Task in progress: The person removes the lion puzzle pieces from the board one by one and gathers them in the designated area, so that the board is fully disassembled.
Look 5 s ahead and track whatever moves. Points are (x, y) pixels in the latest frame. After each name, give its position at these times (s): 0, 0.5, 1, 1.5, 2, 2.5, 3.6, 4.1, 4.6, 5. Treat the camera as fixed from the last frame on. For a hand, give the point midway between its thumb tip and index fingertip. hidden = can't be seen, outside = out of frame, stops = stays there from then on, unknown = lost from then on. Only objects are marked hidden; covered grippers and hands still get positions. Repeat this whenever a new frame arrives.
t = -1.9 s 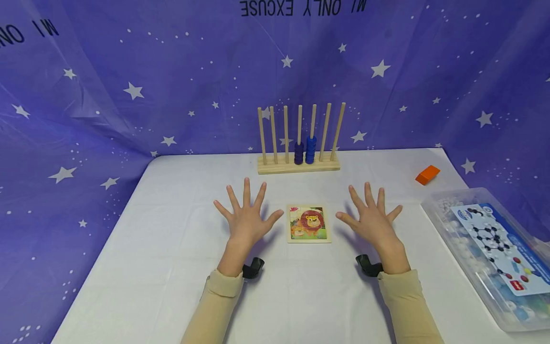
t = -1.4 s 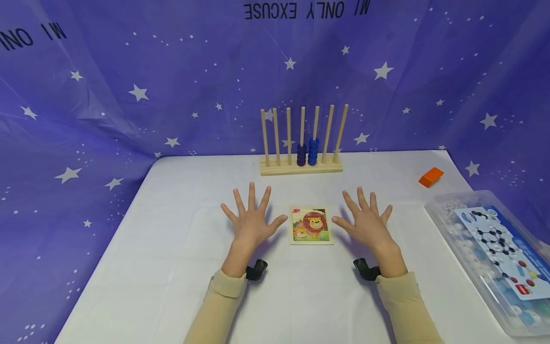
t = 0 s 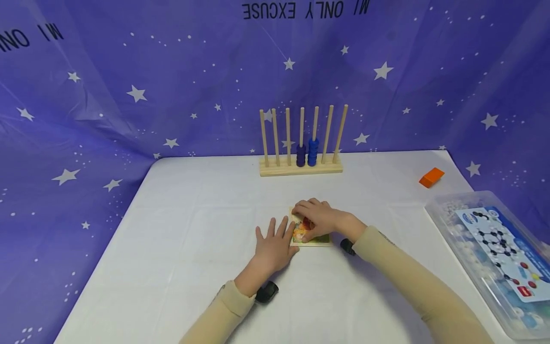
cream corner puzzle piece with red logo: hidden (296, 214) (296, 212) (295, 213) (297, 213) (300, 213) (338, 207) (349, 211) hidden hidden
left hand: (297, 236) (311, 244) stops
right hand: (294, 227) (298, 226) (298, 226) (299, 226) (298, 226) (299, 218) (340, 211) (351, 215) (313, 212) (312, 218)

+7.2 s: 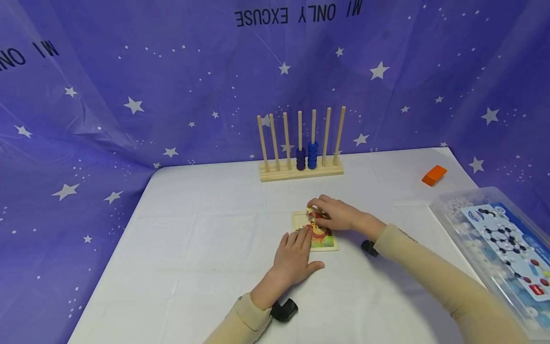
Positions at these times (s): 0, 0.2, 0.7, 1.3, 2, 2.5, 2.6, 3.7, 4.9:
puzzle piece with top of lion mane: (315, 215) (317, 213) (315, 215) (326, 216) (376, 212) (376, 213) hidden hidden hidden
right hand: (310, 216) (312, 214) (309, 217) (324, 215) (377, 215) (368, 214) (349, 213) (324, 227) (324, 228)

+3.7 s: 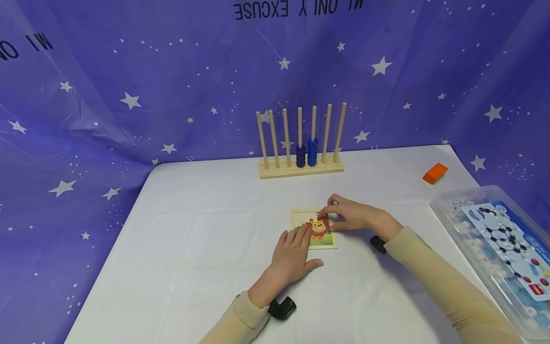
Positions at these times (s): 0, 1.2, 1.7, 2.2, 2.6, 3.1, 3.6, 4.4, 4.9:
dark green and red corner puzzle piece: (324, 217) (324, 217) (325, 218) (324, 217) (324, 216) (324, 214) (326, 216) (361, 214) (407, 218)
right hand: (323, 225) (323, 226) (323, 227) (323, 227) (322, 226) (324, 220) (327, 225) (362, 216) (408, 221)

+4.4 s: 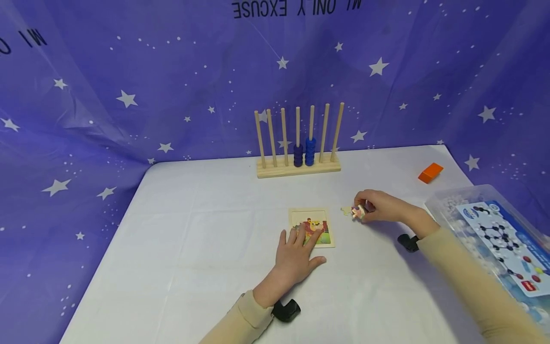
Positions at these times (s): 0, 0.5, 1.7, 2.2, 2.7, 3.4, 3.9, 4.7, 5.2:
dark green and red corner puzzle piece: (358, 213) (404, 217) stops
puzzle piece with leaves and orange patch: hidden hidden (300, 226) (300, 226) (301, 226) (301, 225) (302, 224) (341, 224) (354, 235)
right hand: (359, 215) (404, 220) (303, 222) (299, 227) (299, 227) (302, 226) (305, 223) (344, 226) (359, 239)

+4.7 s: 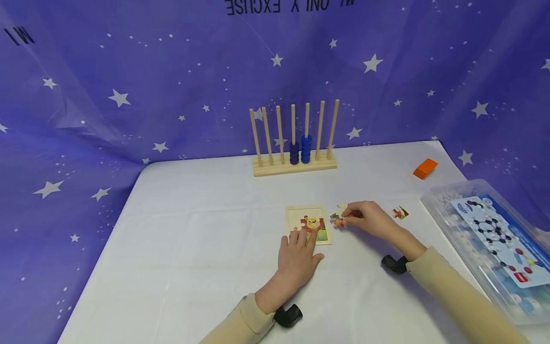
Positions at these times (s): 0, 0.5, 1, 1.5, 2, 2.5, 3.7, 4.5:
puzzle piece with leaves and orange patch: (338, 221) (350, 231) stops
right hand: (341, 222) (355, 236) (354, 235) (336, 227) (311, 226) stops

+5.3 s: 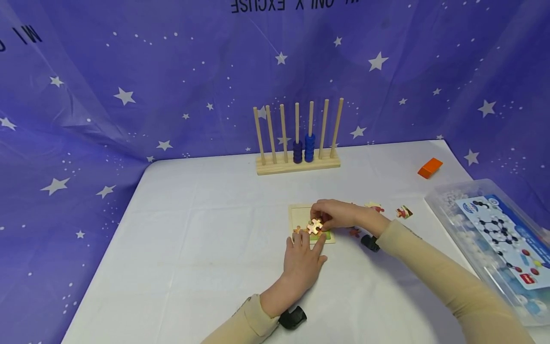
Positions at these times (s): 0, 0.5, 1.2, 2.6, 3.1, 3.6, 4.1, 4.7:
puzzle piece with lion face: (315, 226) (341, 225) (383, 234) hidden hidden hidden hidden (384, 235)
puzzle piece with side of lion mane: (324, 222) (324, 222) (324, 222) (323, 224) (322, 224) (321, 224) (321, 224) (377, 217)
right hand: (315, 227) (342, 225) (389, 238) (326, 228) (324, 227) (322, 227) (323, 228) (374, 221)

